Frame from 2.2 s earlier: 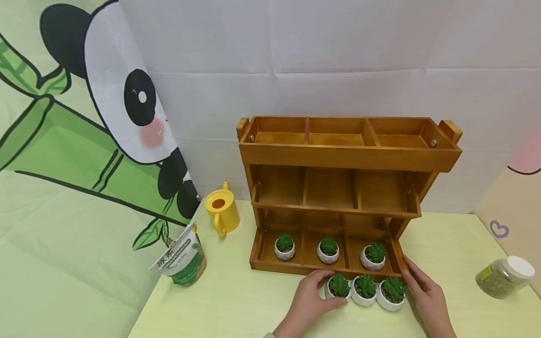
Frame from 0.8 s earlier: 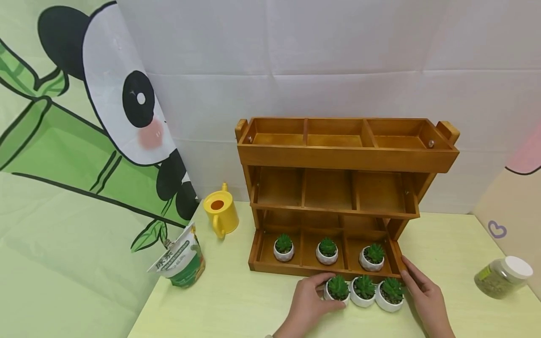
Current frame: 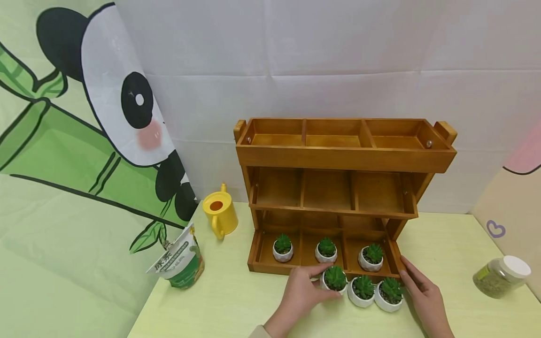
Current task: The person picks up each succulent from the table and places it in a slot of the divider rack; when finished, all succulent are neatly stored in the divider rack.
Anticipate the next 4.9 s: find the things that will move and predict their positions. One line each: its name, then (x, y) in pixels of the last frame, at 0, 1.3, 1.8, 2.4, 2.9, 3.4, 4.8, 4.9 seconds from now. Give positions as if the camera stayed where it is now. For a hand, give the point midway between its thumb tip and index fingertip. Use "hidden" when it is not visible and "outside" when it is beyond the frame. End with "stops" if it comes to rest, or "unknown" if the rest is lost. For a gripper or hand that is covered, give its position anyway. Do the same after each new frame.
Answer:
green succulent in white pot: (335, 281) (347, 252) (357, 241) (372, 215) (384, 197) (388, 197) stops
left hand: (330, 278) (343, 250) (353, 240) (368, 215) (379, 197) (384, 196) stops

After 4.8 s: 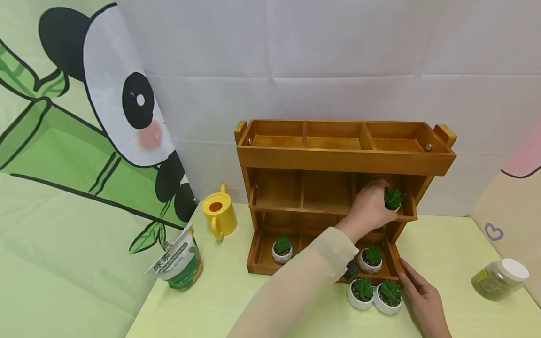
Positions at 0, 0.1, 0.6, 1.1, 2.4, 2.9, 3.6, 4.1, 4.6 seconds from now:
left hand: (385, 200) (385, 200) (383, 200) (378, 196) (367, 242) (360, 264) (345, 280) (348, 287) (355, 291)

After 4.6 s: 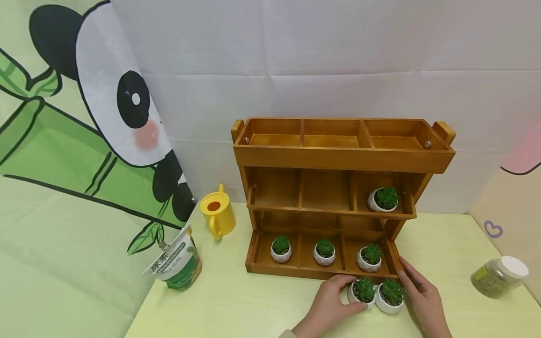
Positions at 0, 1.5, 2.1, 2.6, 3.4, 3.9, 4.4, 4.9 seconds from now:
green succulent in white pot: (362, 293) (365, 296) (363, 297) (359, 295) (348, 275) (340, 265) (334, 249) (332, 232)
left hand: (354, 290) (360, 295) (358, 295) (354, 292) (341, 272) (335, 261) (328, 246) (325, 230)

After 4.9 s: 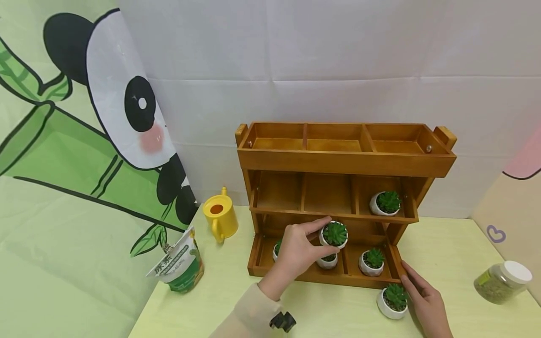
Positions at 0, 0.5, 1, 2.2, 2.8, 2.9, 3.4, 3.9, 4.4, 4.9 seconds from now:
green succulent in white pot: (334, 235) (337, 223) (336, 205) (338, 198) (334, 198) stops
left hand: (327, 233) (330, 220) (330, 204) (332, 196) (331, 196) (330, 196) (328, 195) (325, 196) (322, 196) (315, 205)

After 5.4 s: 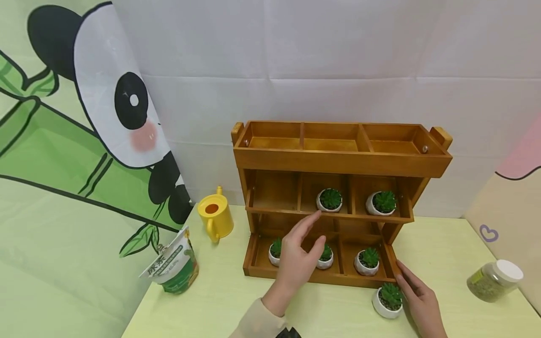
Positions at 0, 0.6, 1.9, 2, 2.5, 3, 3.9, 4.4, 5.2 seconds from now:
left hand: (315, 224) (323, 248) (360, 294) (360, 294) (366, 295) (372, 297) (380, 298) (390, 302) (391, 304)

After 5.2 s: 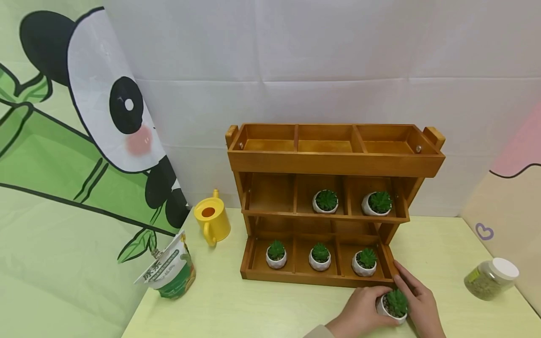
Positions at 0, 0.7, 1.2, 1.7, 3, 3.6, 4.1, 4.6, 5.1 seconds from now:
green succulent in white pot: (394, 306) (388, 307) (381, 304) (371, 293) (340, 252) (318, 227) (292, 199) (279, 191) (278, 192)
left hand: (389, 304) (384, 304) (377, 301) (366, 291) (336, 250) (313, 225) (287, 198) (274, 189) (273, 191)

